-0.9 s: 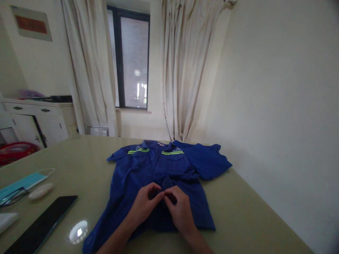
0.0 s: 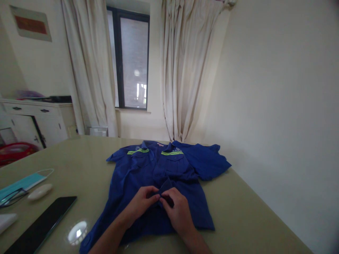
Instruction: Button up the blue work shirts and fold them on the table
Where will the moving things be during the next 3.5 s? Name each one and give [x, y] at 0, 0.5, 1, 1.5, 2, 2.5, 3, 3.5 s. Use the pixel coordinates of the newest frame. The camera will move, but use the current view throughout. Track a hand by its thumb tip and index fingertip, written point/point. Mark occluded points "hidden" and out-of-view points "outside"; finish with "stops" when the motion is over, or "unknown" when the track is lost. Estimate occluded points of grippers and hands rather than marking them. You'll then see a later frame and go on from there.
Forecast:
left hand: [161, 195]/[160, 192] [162, 192]/[160, 191] [162, 191]/[160, 190] [162, 188]/[159, 188] [162, 191]/[160, 189] [163, 192]/[160, 188] [160, 199]/[161, 193] [161, 200]/[161, 195]

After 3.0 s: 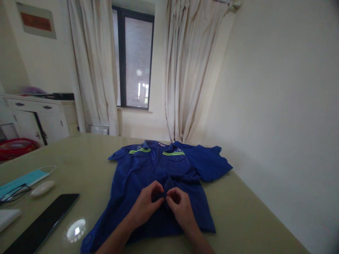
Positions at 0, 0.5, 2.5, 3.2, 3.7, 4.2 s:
blue work shirt with neon reflective stripes: [159, 177] [160, 177] [161, 184] [159, 184] [161, 186] [160, 195]
left hand: [162, 199]/[163, 193] [163, 200]/[163, 195] [154, 204]/[160, 185] [147, 206]/[151, 198] [103, 239]/[116, 226] unknown
right hand: [167, 197]/[166, 197] [169, 200]/[166, 201] [161, 206]/[163, 220] [178, 234]/[178, 209] [229, 234]/[215, 226] [173, 211]/[173, 204]

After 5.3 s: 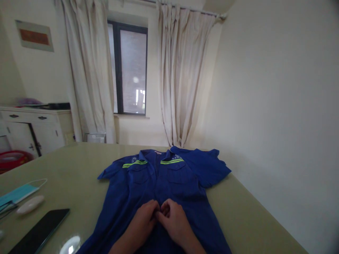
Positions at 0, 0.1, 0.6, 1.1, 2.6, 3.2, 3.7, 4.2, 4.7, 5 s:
left hand: [154, 217]/[159, 217] [154, 217]/[159, 217] [156, 211]/[158, 213] [156, 207]/[159, 209] [156, 208]/[160, 210] [158, 203]/[160, 209] [159, 202]/[158, 207] [158, 211]/[160, 209] [157, 208]/[161, 209] [160, 202]/[160, 207]
right hand: [159, 213]/[160, 212] [160, 218]/[159, 214] [161, 210]/[159, 210] [162, 205]/[160, 204] [164, 204]/[160, 201] [163, 207]/[160, 208] [162, 207]/[160, 207] [163, 206]/[161, 207] [164, 203]/[161, 206] [163, 209]/[159, 210]

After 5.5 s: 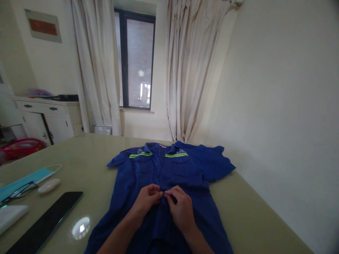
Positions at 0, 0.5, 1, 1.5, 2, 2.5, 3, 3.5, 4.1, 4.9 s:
blue work shirt with neon reflective stripes: [162, 187] [162, 188] [160, 195] [157, 202] [161, 197] [160, 193] stops
left hand: [165, 193]/[160, 190] [163, 199]/[169, 196] [148, 212]/[150, 195] [135, 231]/[139, 234] [157, 193]/[160, 192] [158, 194]/[159, 192] [156, 194]/[161, 193] [158, 191]/[163, 195] [157, 191]/[163, 193] [157, 194]/[160, 192]
right hand: [168, 193]/[164, 196] [167, 194]/[166, 198] [165, 227]/[165, 202] [161, 197]/[163, 195] [168, 191]/[167, 191] [167, 190]/[165, 190] [165, 196]/[160, 194] [165, 193]/[161, 194] [164, 190]/[161, 193] [164, 197]/[160, 196]

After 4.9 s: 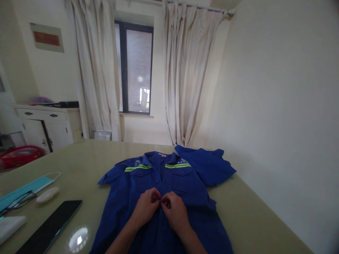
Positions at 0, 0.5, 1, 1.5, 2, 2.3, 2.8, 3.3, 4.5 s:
blue work shirt with neon reflective stripes: [160, 200] [159, 199] [160, 200] [159, 200] [158, 210] [159, 222] [164, 219] [161, 216] [162, 219]
left hand: [157, 201]/[161, 199] [156, 200]/[161, 201] [157, 199]/[161, 201] [160, 194]/[161, 198] [148, 210]/[152, 209] [149, 226]/[154, 227] [160, 198]/[161, 198] [159, 200]/[160, 201] [158, 201]/[163, 201]
right hand: [165, 204]/[161, 203] [165, 201]/[160, 202] [165, 198]/[162, 198] [168, 194]/[164, 193] [164, 215]/[161, 206] [163, 203]/[168, 199] [172, 196]/[168, 196] [166, 203]/[162, 199] [169, 200]/[164, 198]

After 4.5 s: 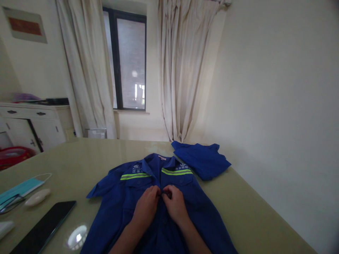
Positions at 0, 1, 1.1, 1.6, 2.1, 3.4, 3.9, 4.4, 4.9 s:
blue work shirt with neon reflective stripes: [159, 214] [159, 212] [159, 212] [159, 211] [160, 212] [158, 230] [164, 221] [161, 224] [162, 225]
left hand: [155, 196]/[160, 197] [156, 196]/[161, 195] [157, 196]/[161, 195] [157, 194]/[161, 193] [160, 191]/[160, 188] [152, 208]/[149, 217] [163, 194]/[167, 193] [162, 201]/[164, 201] [162, 201]/[165, 202]
right hand: [166, 195]/[161, 194] [167, 194]/[161, 191] [165, 194]/[161, 192] [165, 194]/[161, 193] [164, 194]/[161, 195] [166, 190]/[169, 189] [172, 184]/[169, 178] [169, 201]/[166, 197] [169, 199]/[169, 199]

